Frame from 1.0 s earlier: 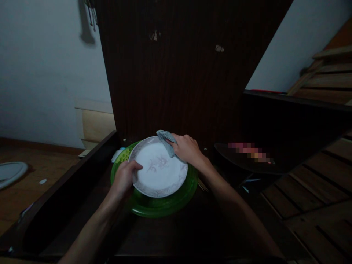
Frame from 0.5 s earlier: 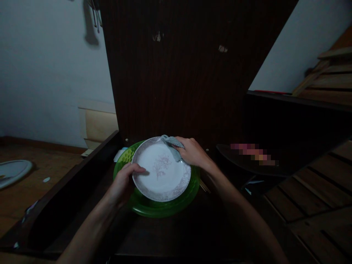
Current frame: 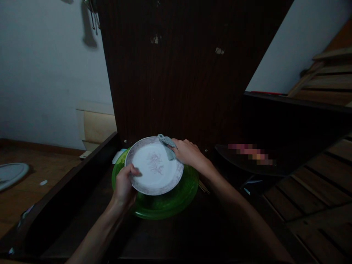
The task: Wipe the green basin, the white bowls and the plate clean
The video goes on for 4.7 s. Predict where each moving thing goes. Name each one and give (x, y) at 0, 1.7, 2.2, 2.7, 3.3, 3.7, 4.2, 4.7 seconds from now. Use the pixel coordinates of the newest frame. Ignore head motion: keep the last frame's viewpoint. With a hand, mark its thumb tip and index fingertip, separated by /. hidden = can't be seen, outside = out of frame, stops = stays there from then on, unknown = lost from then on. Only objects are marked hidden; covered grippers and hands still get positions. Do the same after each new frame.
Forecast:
white plate with floral pattern: (154, 166) hidden (153, 166) (162, 170) (152, 163) (151, 163) (152, 165) (168, 181)
grey-blue cloth: (168, 145) (171, 149) (173, 148) (171, 147) (172, 156) (170, 153) (169, 159) (160, 160)
right hand: (170, 148)/(170, 148) (174, 148)/(164, 140) (175, 148)/(171, 142) (173, 147)/(171, 148) (172, 154)/(177, 147) (167, 160)/(171, 160) (166, 169)/(168, 173) (155, 161)/(156, 164)

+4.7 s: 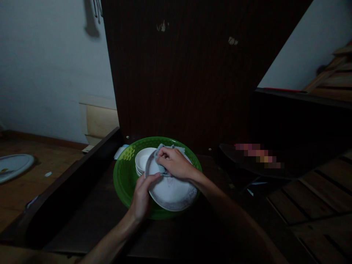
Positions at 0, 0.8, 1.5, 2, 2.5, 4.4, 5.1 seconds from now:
white plate with floral pattern: (171, 180) (165, 172) (163, 169) (169, 175) (164, 175) (166, 176) (173, 160)
grey-blue cloth: (164, 158) (167, 163) (163, 158) (159, 165) hidden (204, 201) (205, 188)
left hand: (156, 173)/(156, 174) (143, 158)/(157, 158) (148, 160)/(157, 158) (146, 157)/(161, 159) (145, 160)/(156, 159) (149, 168)/(150, 168) (175, 184)/(181, 174)
right hand: (159, 159)/(159, 162) (169, 160)/(172, 165) (172, 169)/(162, 160) (161, 181)/(147, 182) unknown

